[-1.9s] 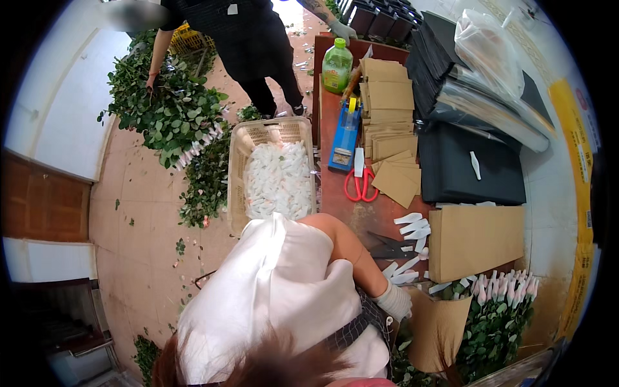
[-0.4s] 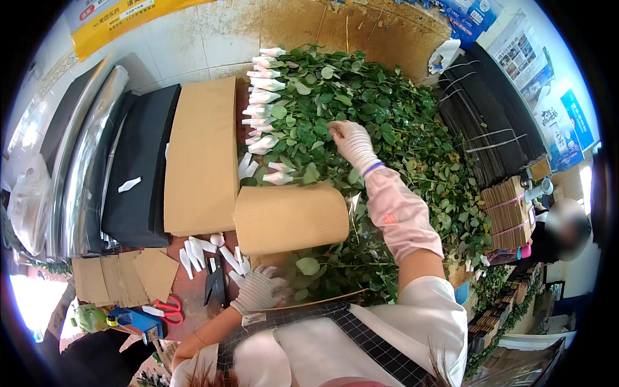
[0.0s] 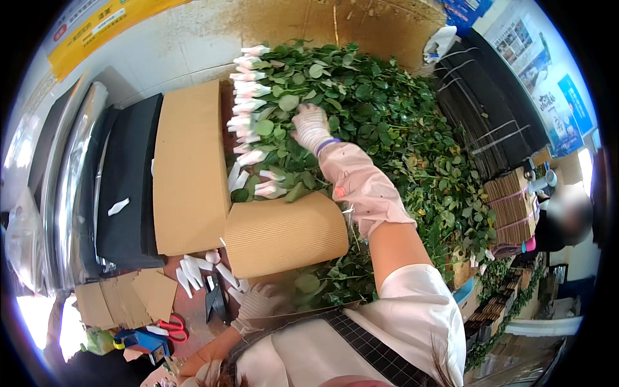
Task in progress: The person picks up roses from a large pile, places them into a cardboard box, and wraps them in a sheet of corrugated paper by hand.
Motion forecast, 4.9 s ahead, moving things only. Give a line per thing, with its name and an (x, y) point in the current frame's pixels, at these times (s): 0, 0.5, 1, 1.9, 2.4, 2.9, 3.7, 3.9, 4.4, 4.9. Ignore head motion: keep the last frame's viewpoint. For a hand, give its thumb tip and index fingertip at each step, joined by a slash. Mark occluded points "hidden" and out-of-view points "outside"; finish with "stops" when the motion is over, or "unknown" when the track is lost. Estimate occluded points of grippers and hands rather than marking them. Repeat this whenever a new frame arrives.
pink rose with leafy stem: (253, 156) (530, 32) (258, 158) (246, 182) (246, 182) (246, 182) hidden hidden hidden hidden
pink rose with leafy stem: hidden hidden hidden hidden (253, 102) (242, 144) (279, 273) (279, 272) (278, 269) hidden
white mesh bud sleeve: hidden hidden hidden hidden (250, 102) (238, 144) (274, 274) (275, 273) (249, 269) (221, 277)
left hand: (287, 310)/(285, 300) (287, 310)/(289, 294) (288, 305)/(287, 294) (286, 307)/(288, 296) (285, 303)/(289, 295) (283, 306)/(285, 295) (289, 314)/(290, 294) (282, 309)/(282, 290) (234, 276)/(230, 272) (287, 304)/(285, 281)
right hand: (298, 133)/(302, 123) (481, 68)/(494, 58) (351, 130)/(348, 128) (350, 148)/(341, 142) (330, 107)/(332, 101) (273, 145)/(278, 141) (304, 269)/(287, 263) (305, 269)/(287, 262) (307, 270)/(288, 259) (309, 296)/(295, 284)

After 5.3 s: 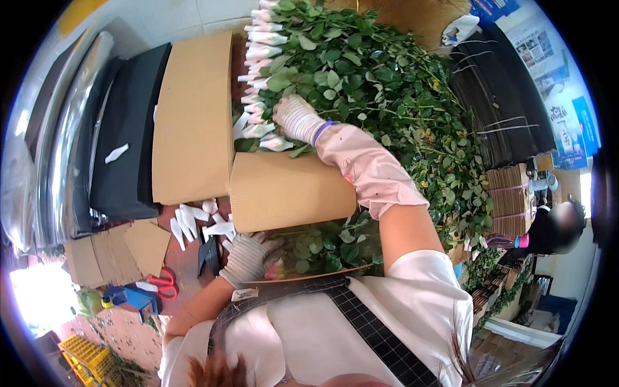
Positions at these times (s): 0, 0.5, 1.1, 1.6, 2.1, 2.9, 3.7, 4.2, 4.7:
pink rose with leafy stem: (259, 130) (365, 11) (460, 36) (332, 174) (277, 217) (274, 213) (276, 212) stops
white mesh bud sleeve: (255, 131) (361, 8) (455, 31) (176, 231) hidden hidden hidden hidden hidden
left hand: (278, 255)/(279, 241) (281, 251)/(279, 233) (239, 261)/(236, 179) (165, 229)/(206, 206) (287, 264)/(283, 243) (286, 263)/(283, 239) (278, 228)/(270, 221) (290, 225)/(283, 219) (189, 288)/(183, 278)
right hand: (282, 125)/(284, 117) (401, 45)/(394, 26) (467, 119)/(469, 94) (365, 194)/(348, 181) (313, 223)/(289, 212) (309, 218)/(285, 207) (309, 218)/(285, 207) (311, 217)/(297, 209) (312, 218)/(290, 206)

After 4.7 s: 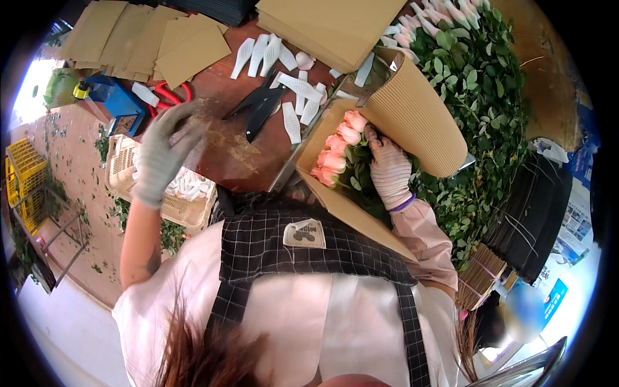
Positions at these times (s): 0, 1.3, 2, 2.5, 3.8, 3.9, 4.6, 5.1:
pink rose with leafy stem: hidden hidden hidden hidden (405, 62) (461, 90) hidden (323, 180)
white mesh bud sleeve: hidden hidden hidden hidden (401, 59) (458, 87) hidden (316, 176)
large brown corrugated paper sheet: (331, 24) (338, 197) (341, 205) (337, 198) (349, 172) stops
small brown cardboard square: (196, 50) (195, 44) (344, 152) (337, 158) hidden hidden (342, 149) (342, 149)
left hand: (211, 123)/(210, 106) (185, 71)/(178, 50) (325, 128)/(315, 121) (334, 170)/(356, 141) (328, 168)/(345, 152) (324, 170)/(348, 150) (346, 150)/(358, 134) (335, 167)/(334, 154)
right hand: (377, 152)/(370, 126) (342, 184)/(351, 142) (338, 180)/(357, 133) (339, 182)/(353, 136) (433, 88)/(435, 80) (479, 115)/(482, 105) unknown

